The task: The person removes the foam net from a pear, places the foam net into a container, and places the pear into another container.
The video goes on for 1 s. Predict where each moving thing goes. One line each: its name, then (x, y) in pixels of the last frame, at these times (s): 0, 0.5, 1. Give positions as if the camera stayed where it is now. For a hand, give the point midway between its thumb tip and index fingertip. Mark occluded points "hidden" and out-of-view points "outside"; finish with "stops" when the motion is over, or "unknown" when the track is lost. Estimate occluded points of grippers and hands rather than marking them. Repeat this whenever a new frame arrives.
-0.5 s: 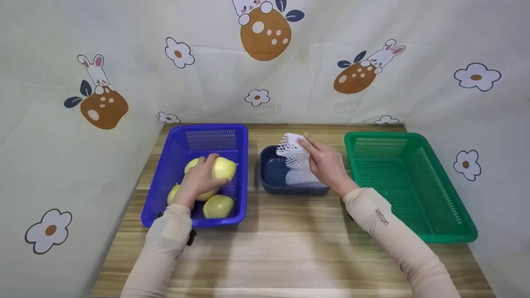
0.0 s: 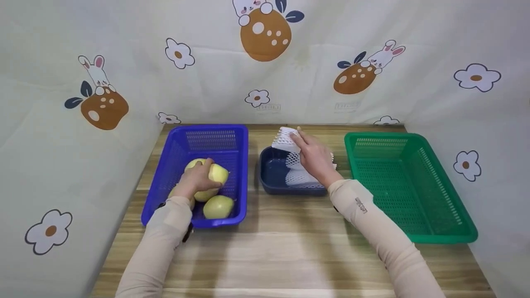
white foam net: (287, 140) (284, 147) (277, 168)
right hand: (294, 143) (287, 148) (282, 168)

